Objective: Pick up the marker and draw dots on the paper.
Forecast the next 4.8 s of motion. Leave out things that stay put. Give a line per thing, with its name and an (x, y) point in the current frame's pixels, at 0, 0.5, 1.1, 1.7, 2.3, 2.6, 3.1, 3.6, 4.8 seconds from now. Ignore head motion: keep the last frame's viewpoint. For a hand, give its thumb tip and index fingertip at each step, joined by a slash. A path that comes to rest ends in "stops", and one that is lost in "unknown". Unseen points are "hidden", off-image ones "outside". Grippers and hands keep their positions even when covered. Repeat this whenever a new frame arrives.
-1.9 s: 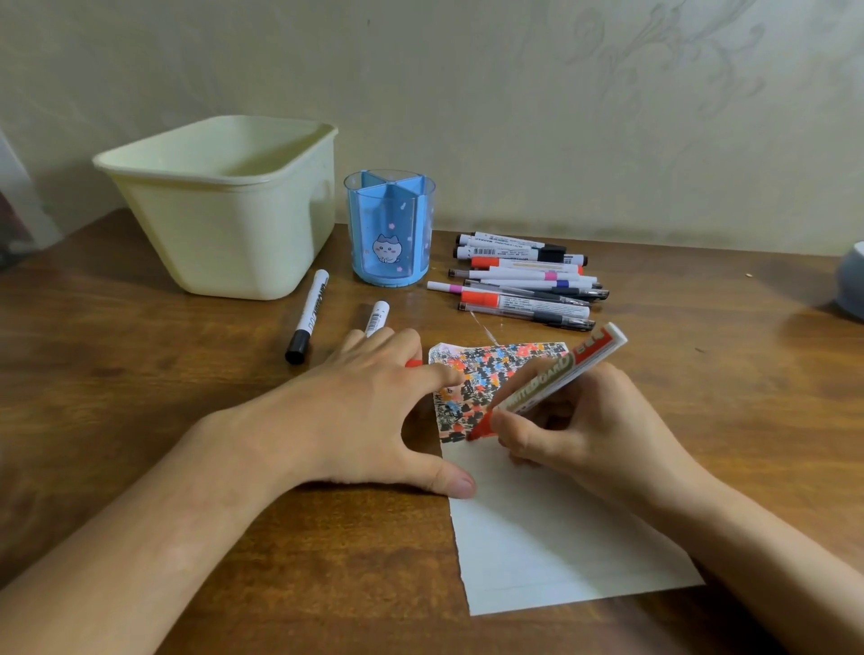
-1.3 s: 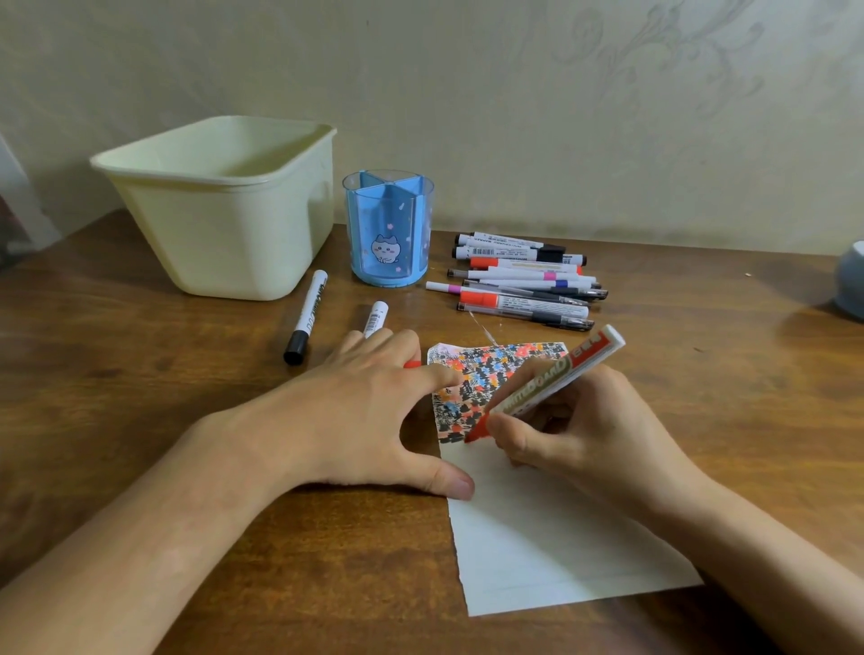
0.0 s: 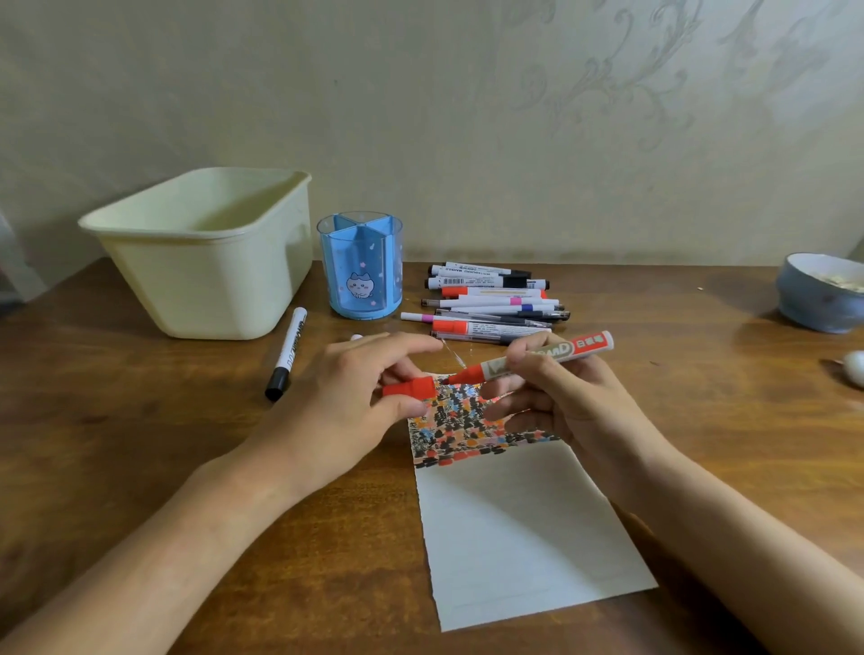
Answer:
red whiteboard marker: (529, 359) (490, 366) (481, 368) (473, 378) (327, 346) (325, 353) (330, 363) (301, 340) (301, 340)
black gel pen: (489, 340) (489, 340) (489, 340) (489, 340) (489, 340) (489, 340) (490, 339) (511, 362) (477, 354)
left hand: (426, 400)/(448, 335) (453, 393)/(448, 368) (434, 385)/(427, 379) (461, 419)/(464, 381) (339, 357)/(345, 358) (347, 356)/(348, 355) (368, 386)/(378, 354) (337, 366)/(341, 336) (410, 390)/(427, 360)
right hand: (507, 349)/(507, 362) (507, 350)/(475, 366) (505, 365)/(492, 376) (481, 367)/(471, 387) (515, 363)/(506, 349) (526, 358)/(515, 344) (546, 363)/(531, 330) (554, 363)/(541, 349) (522, 378)/(502, 367)

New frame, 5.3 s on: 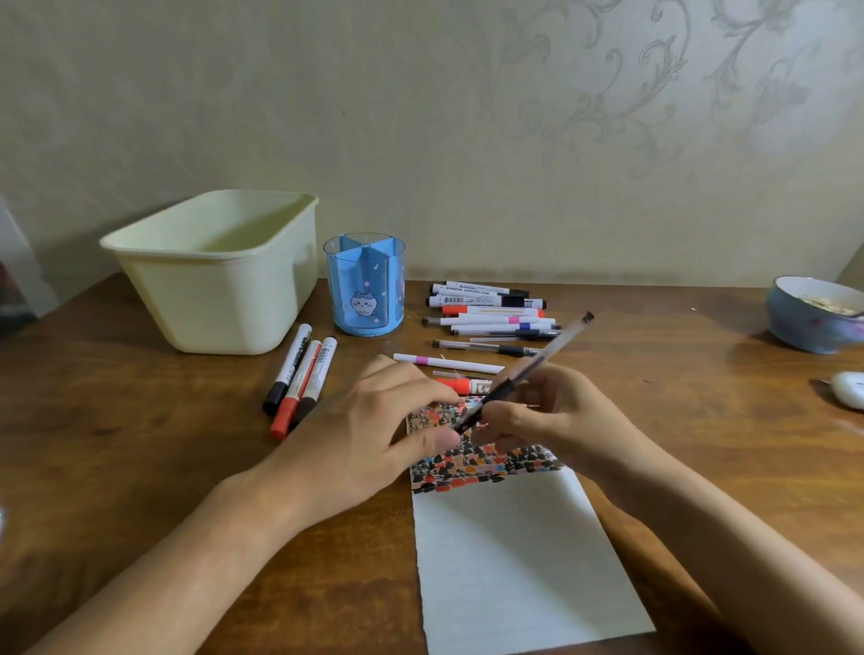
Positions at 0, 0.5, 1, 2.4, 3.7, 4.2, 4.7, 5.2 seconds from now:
black gel pen: (521, 374) (519, 409) (559, 407) (576, 420) stops
left hand: (462, 432)/(470, 392) (471, 431)/(462, 428) (417, 388)/(423, 404) (451, 535)/(462, 418) stops
right hand: (483, 409)/(484, 401) (476, 396)/(464, 421) (496, 421)/(487, 422) (520, 459)/(519, 457) stops

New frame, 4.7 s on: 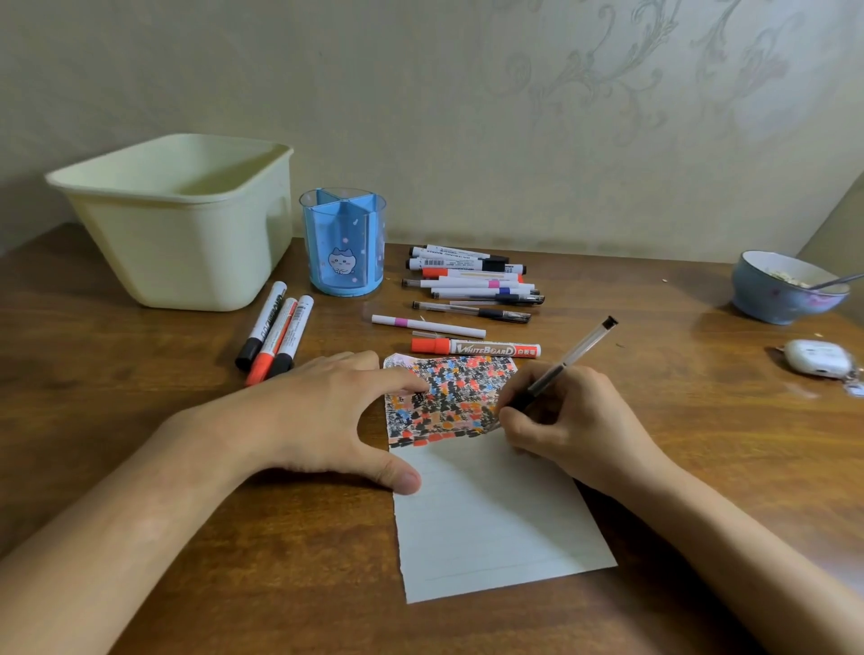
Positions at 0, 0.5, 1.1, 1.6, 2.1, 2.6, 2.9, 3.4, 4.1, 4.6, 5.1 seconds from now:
black gel pen: (558, 369) (562, 365) (578, 322) (506, 319) (514, 315) (492, 326) (488, 332) (498, 332) (479, 331) (337, 324) (338, 325)
red whiteboard marker: (475, 348) (475, 348) (475, 348) (475, 348) (475, 348) (475, 348) (475, 348) (475, 348) (475, 348) (475, 348) (492, 326)
left hand: (428, 485)/(442, 377) (430, 487)/(444, 376) (438, 449)/(436, 361) (385, 352)/(396, 338) (404, 357)/(406, 340) (413, 363)/(416, 340) (414, 363)/(427, 339) (423, 365)/(411, 388) (442, 376)/(442, 351) (346, 335)/(344, 345) (356, 335)/(356, 337)
right hand: (500, 415)/(497, 415) (502, 413)/(500, 415) (500, 363)/(509, 356) (466, 326)/(464, 342) (479, 320)/(468, 337) (465, 332)/(459, 342) (458, 343)/(453, 353) (452, 345)/(448, 355) (448, 341)/(443, 361) (505, 342)/(498, 319) (517, 336)/(510, 328)

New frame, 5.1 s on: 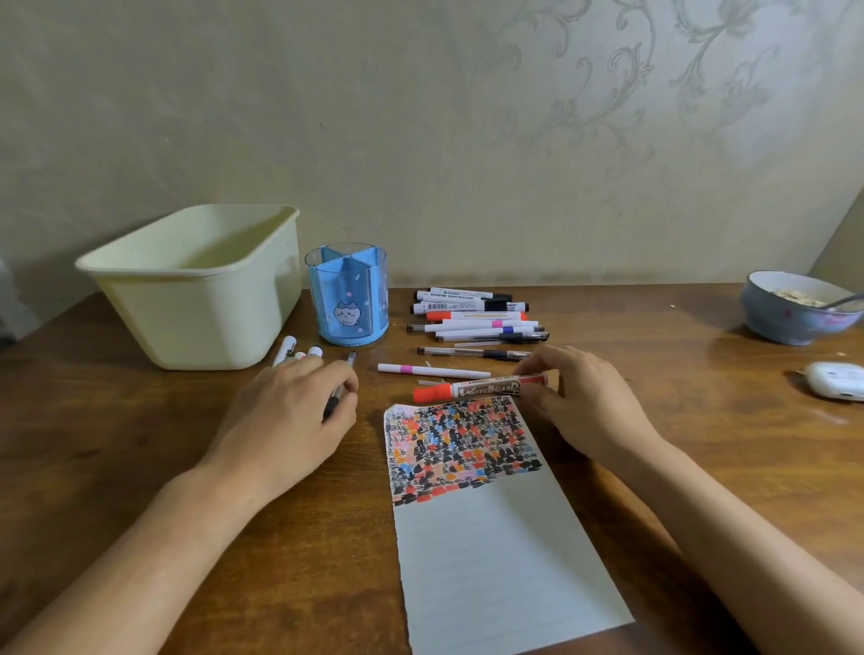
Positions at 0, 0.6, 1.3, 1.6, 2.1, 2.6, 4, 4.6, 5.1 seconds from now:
red whiteboard marker: (481, 388) (462, 387) (491, 405) (493, 402) (540, 367) (551, 369) (559, 432) stops
left hand: (360, 390)/(361, 391) (435, 431)/(430, 392) (451, 432)/(450, 454) (453, 426)/(459, 435) (410, 388)/(420, 361) (419, 429)/(406, 424) (423, 444)/(431, 407) stops
right hand: (521, 378)/(513, 370) (484, 365)/(482, 380) (467, 385)/(457, 415) (474, 381)/(456, 413) (523, 343)/(495, 370) (508, 374)/(507, 375) (512, 452)/(514, 441) (514, 453)/(517, 448) (511, 460)/(515, 463)

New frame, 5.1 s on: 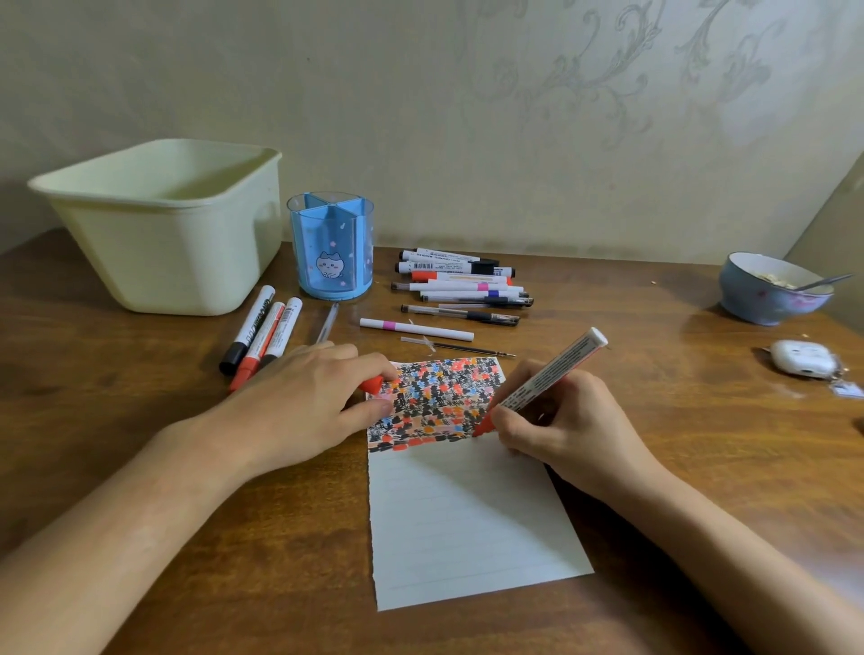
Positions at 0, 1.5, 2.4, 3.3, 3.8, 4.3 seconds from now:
red whiteboard marker: (541, 381) (509, 285) (459, 317) (434, 315) (422, 299) (250, 157)
left hand: (405, 396)/(415, 358) (400, 374)/(403, 337) (374, 339)/(387, 330) (376, 336)/(384, 321) (375, 321)/(383, 282) (220, 177)/(222, 168)
right hand: (490, 412)/(494, 415) (459, 306)/(464, 311) (439, 308)/(441, 321) (454, 286)/(437, 326) (448, 268)/(417, 312) (393, 323)/(378, 321)

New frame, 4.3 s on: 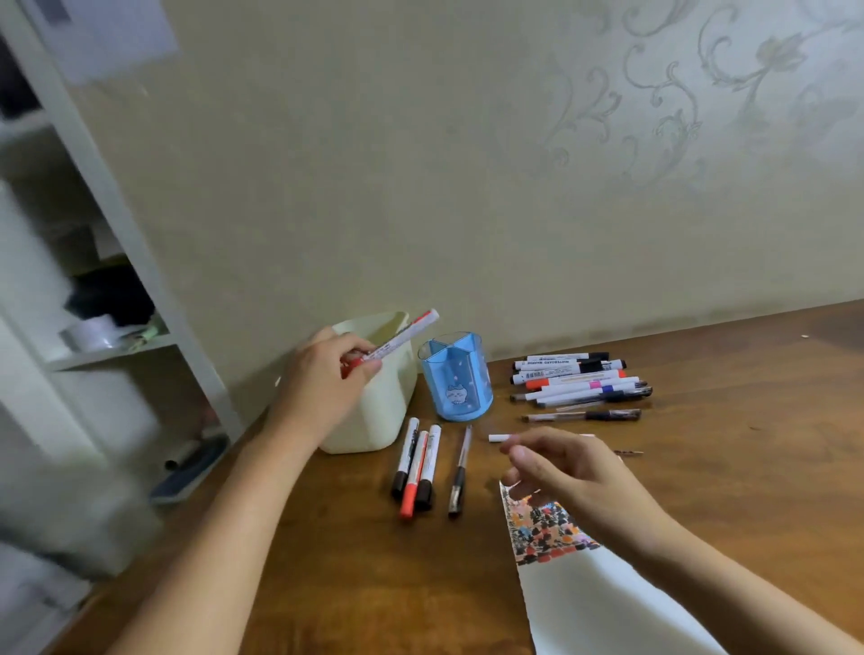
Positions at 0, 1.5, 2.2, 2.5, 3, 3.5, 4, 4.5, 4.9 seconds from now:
thin black pen refill: (621, 452) (621, 452) (581, 449) (577, 394) (631, 468) (629, 474) (627, 480) stops
left hand: (376, 362)/(376, 355) (536, 515)/(529, 471) (549, 578)/(526, 481) stops
right hand: (508, 451)/(498, 448) (598, 429)/(584, 417) (616, 434)/(599, 429) (591, 419)/(595, 426) (606, 499)/(604, 508) (610, 518)/(606, 525) (608, 524)/(601, 530) stops

